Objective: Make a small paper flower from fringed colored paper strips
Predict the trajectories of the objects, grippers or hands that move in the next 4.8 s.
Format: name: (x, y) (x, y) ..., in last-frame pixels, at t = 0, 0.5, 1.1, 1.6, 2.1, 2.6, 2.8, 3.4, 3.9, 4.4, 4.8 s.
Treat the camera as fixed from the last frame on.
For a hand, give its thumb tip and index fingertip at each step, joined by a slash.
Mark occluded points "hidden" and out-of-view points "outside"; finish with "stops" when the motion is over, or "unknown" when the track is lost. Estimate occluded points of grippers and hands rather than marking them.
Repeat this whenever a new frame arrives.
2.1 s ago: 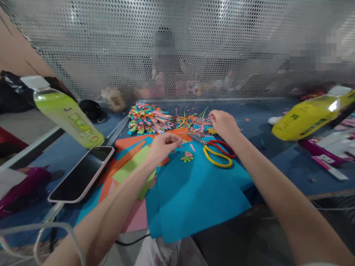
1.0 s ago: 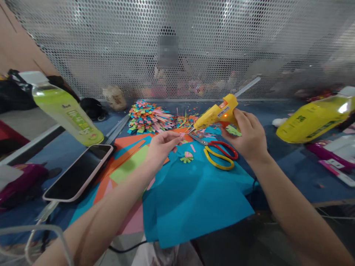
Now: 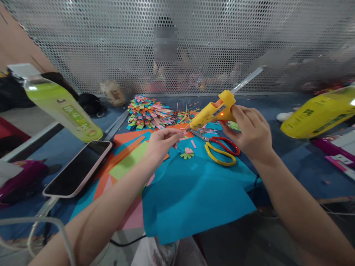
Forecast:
yellow hot glue gun: (217, 110) (216, 110) (228, 127) (231, 128) stops
small multicolored paper flower: (187, 154) (187, 154) (187, 154) (187, 153) (196, 139) (201, 146) (201, 145) (200, 141) (201, 139) (201, 142) (201, 142)
small pink fringed paper piece: (184, 132) (183, 132) (184, 132) (182, 132) (178, 132) (184, 134) (184, 134) (185, 131) (190, 135) (194, 138) (195, 141)
left hand: (185, 133)/(184, 135) (185, 133)/(183, 135) (186, 133)/(185, 132) (184, 131)/(183, 131) (180, 129)/(179, 128) (185, 132)/(183, 133) (184, 132)/(183, 133) (187, 131)/(185, 131) (190, 134)/(188, 132) (192, 138)/(192, 139) (193, 141)/(193, 140)
right hand: (223, 126)/(227, 103) (224, 126)/(225, 104) (225, 131)/(236, 128) (190, 157)/(188, 153) (197, 140)/(198, 138) (197, 135)/(200, 143) (198, 135)/(200, 143) (198, 148)/(199, 142) (199, 145)/(202, 140) (199, 150)/(203, 145) (199, 151)/(204, 145)

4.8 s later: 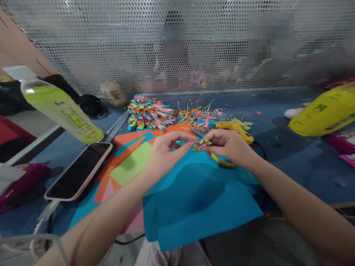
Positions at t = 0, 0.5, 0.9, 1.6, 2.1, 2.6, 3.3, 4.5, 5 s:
yellow hot glue gun: (235, 127) (235, 127) (235, 127) (235, 127) (235, 127) (235, 127) (235, 127) hidden (235, 99)
small multicolored paper flower: (202, 144) (204, 146) (205, 146) (209, 149) (211, 148) (204, 143) (202, 149) (190, 137) (186, 135)
small pink fringed paper piece: (196, 143) (199, 147) (201, 148) (208, 154) (205, 153) (207, 155) hidden (193, 140) (190, 137)
left hand: (194, 143)/(194, 141) (197, 146)/(200, 137) (198, 148)/(201, 139) (196, 163)/(215, 142) (191, 160)/(215, 149) (193, 147)/(196, 136) (195, 145)/(194, 149) (188, 134)/(180, 145) (184, 132)/(175, 144)
right hand: (200, 152)/(206, 146) (202, 152)/(206, 145) (203, 152)/(207, 147) (211, 148)/(210, 150) (207, 150)/(210, 149) (201, 153)/(207, 146) (200, 157)/(206, 153) unknown

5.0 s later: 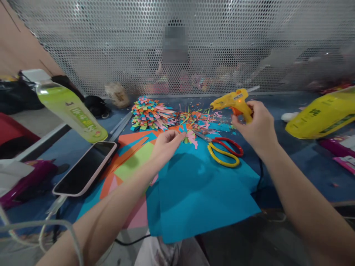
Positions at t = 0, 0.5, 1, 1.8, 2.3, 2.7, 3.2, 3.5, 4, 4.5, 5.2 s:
yellow hot glue gun: (234, 102) (218, 112) (217, 112) (216, 115) (229, 125) (233, 127) stops
small multicolored paper flower: (189, 135) (185, 134) (186, 134) (185, 134) (187, 130) (196, 137) (199, 141) (198, 139) (201, 140) (200, 141) (193, 147)
small pink fringed paper piece: (192, 137) (189, 137) (189, 137) (188, 136) (189, 133) (199, 142) (202, 145) (201, 143) (205, 142) (201, 143) hidden
left hand: (186, 132)/(178, 143) (183, 131)/(177, 141) (183, 133)/(176, 142) (180, 131)/(173, 140) (190, 129)/(180, 138) (195, 134)/(189, 145) (197, 139)/(191, 148) (195, 139)/(188, 149) (200, 142)/(191, 152) (197, 138)/(189, 150) (197, 141)/(193, 149)
right hand: (233, 118)/(244, 106) (223, 129)/(231, 105) (223, 130)/(232, 105) (224, 131)/(222, 110) (227, 130)/(236, 126) (203, 148)/(205, 148) (203, 151)/(208, 153) (203, 153)/(207, 151) (203, 148)/(216, 154) (210, 140)/(211, 144) (205, 153)/(197, 151)

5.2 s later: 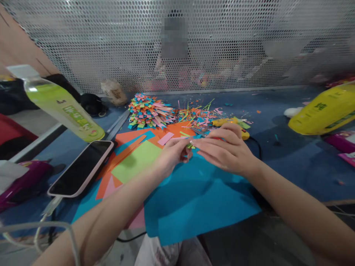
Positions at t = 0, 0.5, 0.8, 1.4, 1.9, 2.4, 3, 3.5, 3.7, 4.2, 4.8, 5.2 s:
small multicolored paper flower: (191, 146) (193, 146) (193, 148) (194, 145) (195, 143) (197, 140) (198, 140) (198, 140) (198, 140) (198, 139) (199, 137) (204, 143)
left hand: (195, 139)/(191, 147) (195, 139)/(191, 149) (195, 140)/(192, 148) (197, 141)/(194, 148) (195, 143)/(194, 155) (187, 132)/(190, 139) (190, 138)/(194, 140) (189, 139)/(192, 139) (188, 139)/(193, 139) (189, 137)/(194, 137) (184, 130)/(183, 132) (196, 138)/(186, 139)
right hand: (203, 151)/(195, 150) (202, 150)/(191, 143) (201, 150)/(189, 142) (202, 148)/(193, 137) (198, 148)/(197, 143) (199, 144)/(201, 142) (200, 144)/(203, 143) stops

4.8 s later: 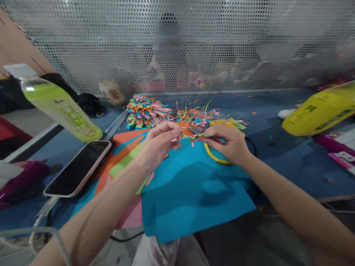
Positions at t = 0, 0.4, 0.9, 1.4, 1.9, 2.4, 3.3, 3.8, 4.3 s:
small multicolored paper flower: (196, 137) (201, 143) (199, 144) (198, 146) (197, 147) (198, 139) (196, 142) (194, 147) (197, 138)
small pink fringed paper piece: hidden (200, 147) (198, 149) (198, 151) (199, 151) (197, 140) hidden hidden hidden
left hand: (182, 130)/(181, 132) (193, 138)/(183, 139) (197, 145)/(189, 138) (199, 146)/(191, 139) (200, 145)/(192, 140) (192, 136)/(188, 137) (189, 132)/(184, 127) (190, 136)/(184, 127) (183, 132)/(177, 122)
right hand: (201, 140)/(203, 142) (212, 148)/(203, 150) (209, 151)/(204, 153) (208, 155)/(207, 154) (208, 155)/(204, 154) (206, 143)/(203, 143) (196, 144)/(205, 145) (197, 149)/(204, 149) (199, 141)/(203, 142)

